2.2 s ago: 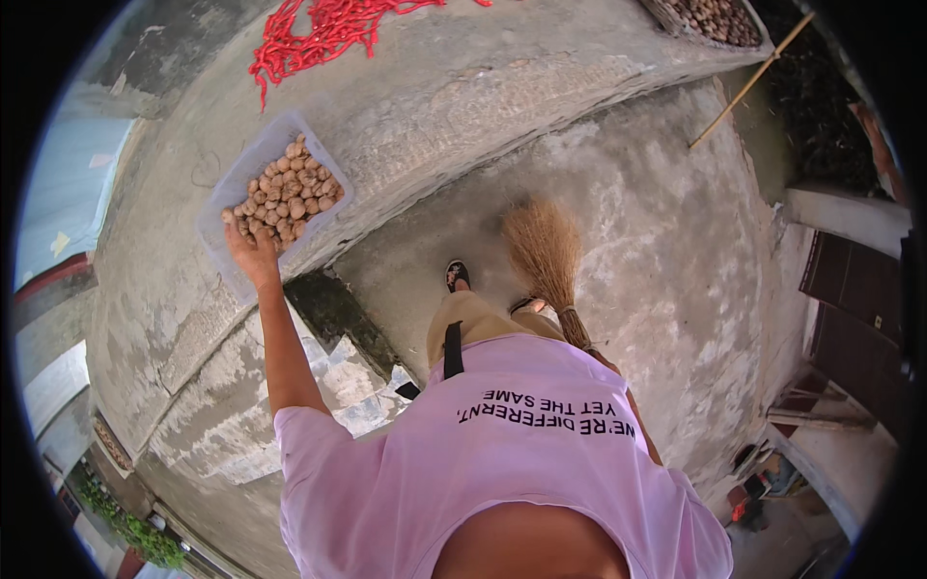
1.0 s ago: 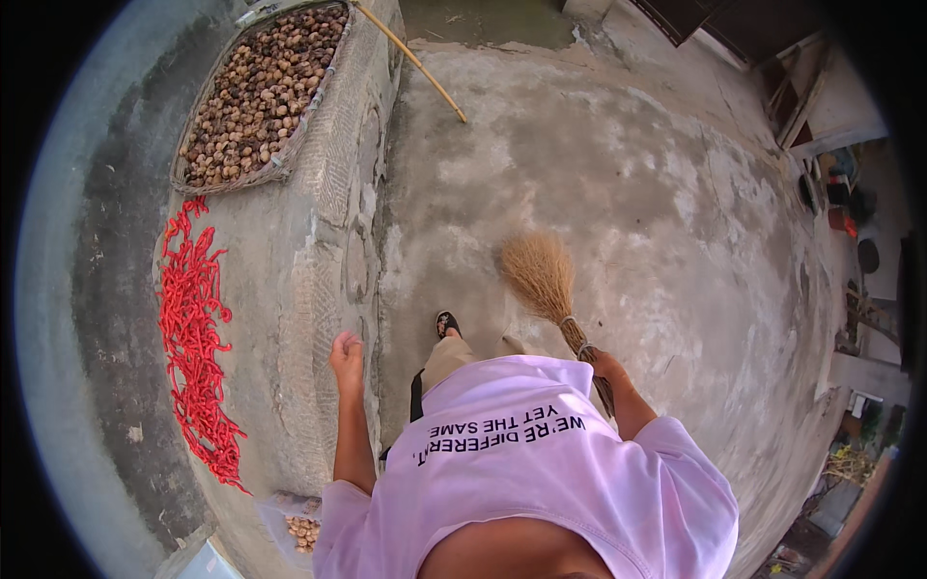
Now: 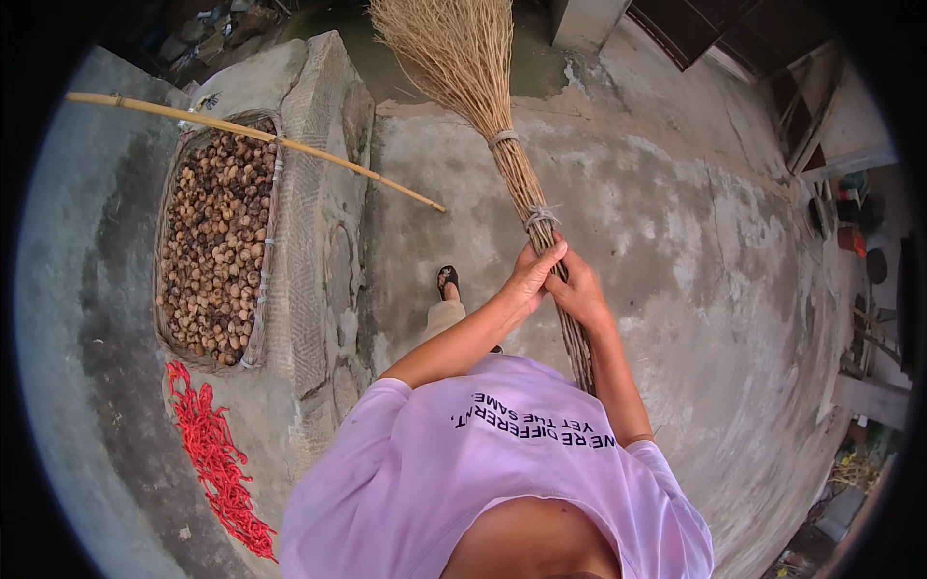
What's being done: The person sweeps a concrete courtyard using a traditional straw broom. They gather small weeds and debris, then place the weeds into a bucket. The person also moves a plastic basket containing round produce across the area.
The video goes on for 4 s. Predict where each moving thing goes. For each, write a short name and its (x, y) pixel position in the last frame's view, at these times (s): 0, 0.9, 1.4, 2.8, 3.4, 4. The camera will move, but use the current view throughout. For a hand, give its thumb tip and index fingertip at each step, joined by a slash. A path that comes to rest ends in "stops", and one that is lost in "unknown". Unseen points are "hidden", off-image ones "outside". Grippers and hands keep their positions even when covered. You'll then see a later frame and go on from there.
straw broom: (513, 159) (502, 33) (454, 22) (391, 29) (429, 47) (499, 62)
left hand: (559, 245)/(556, 244) (542, 71)/(538, 76) (491, 48)/(491, 54) (419, 52)/(415, 60) (453, 75)/(449, 81) (509, 88)/(502, 92)
right hand: (549, 279)/(560, 239) (591, 149)/(598, 129) (552, 78)/(551, 64) (449, 51)/(450, 46) (455, 69)/(465, 74) (489, 114)/(507, 113)

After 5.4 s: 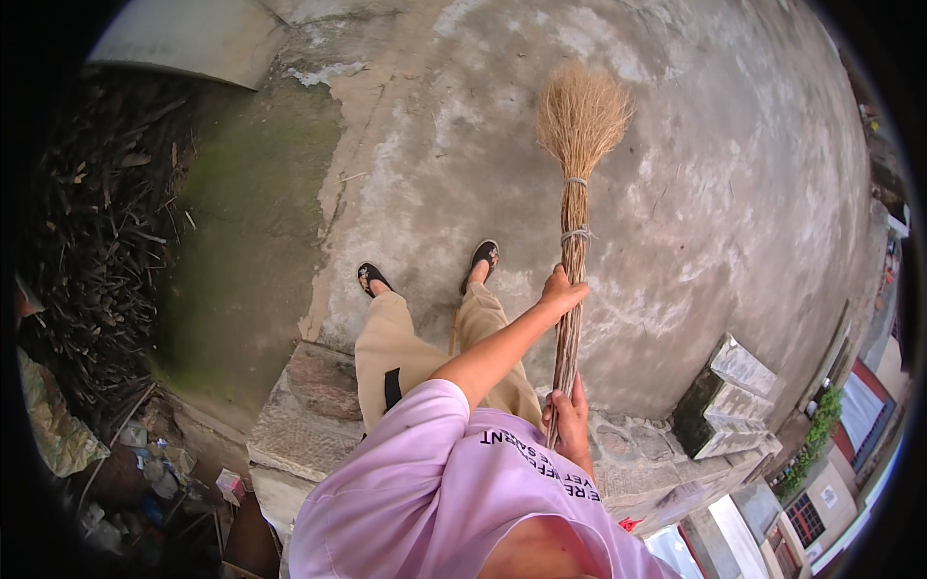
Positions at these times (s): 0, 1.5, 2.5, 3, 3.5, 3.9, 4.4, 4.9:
straw broom: (575, 203) (319, 194) (341, 321) (272, 363) (325, 344) (210, 216) (224, 287) (175, 219)
left hand: (583, 285)/(570, 275) (366, 240)/(363, 238) (424, 351)/(425, 349) (359, 363)/(360, 352) (382, 291)/(394, 290) (272, 174)/(280, 177) (259, 223)/(269, 223) (223, 154)/(237, 159)
right hand: (556, 394)/(570, 371) (387, 331)/(393, 304) (475, 442)/(466, 410) (451, 436)/(430, 395) (458, 336)/(430, 297) (310, 237)/(292, 190) (262, 220)/(262, 202) (214, 137)/(220, 127)

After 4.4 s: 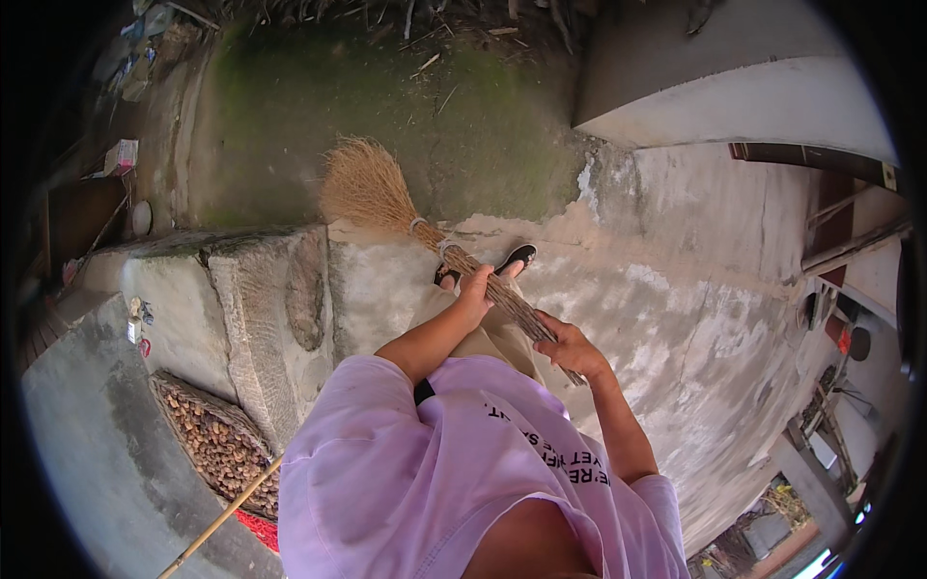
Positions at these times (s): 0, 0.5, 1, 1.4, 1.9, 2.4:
straw broom: (430, 236) (493, 156) (323, 179) (361, 70) (372, 128) (536, 121)
left hand: (497, 263)/(496, 270) (560, 220)/(550, 225) (382, 183)/(387, 187) (415, 123)/(412, 129) (436, 183)/(432, 185) (553, 207)/(545, 206)
right hand: (543, 350)/(541, 317) (608, 312)/(604, 281) (440, 214)/(430, 191) (440, 200)/(448, 172) (462, 234)/(470, 218) (550, 312)/(564, 292)

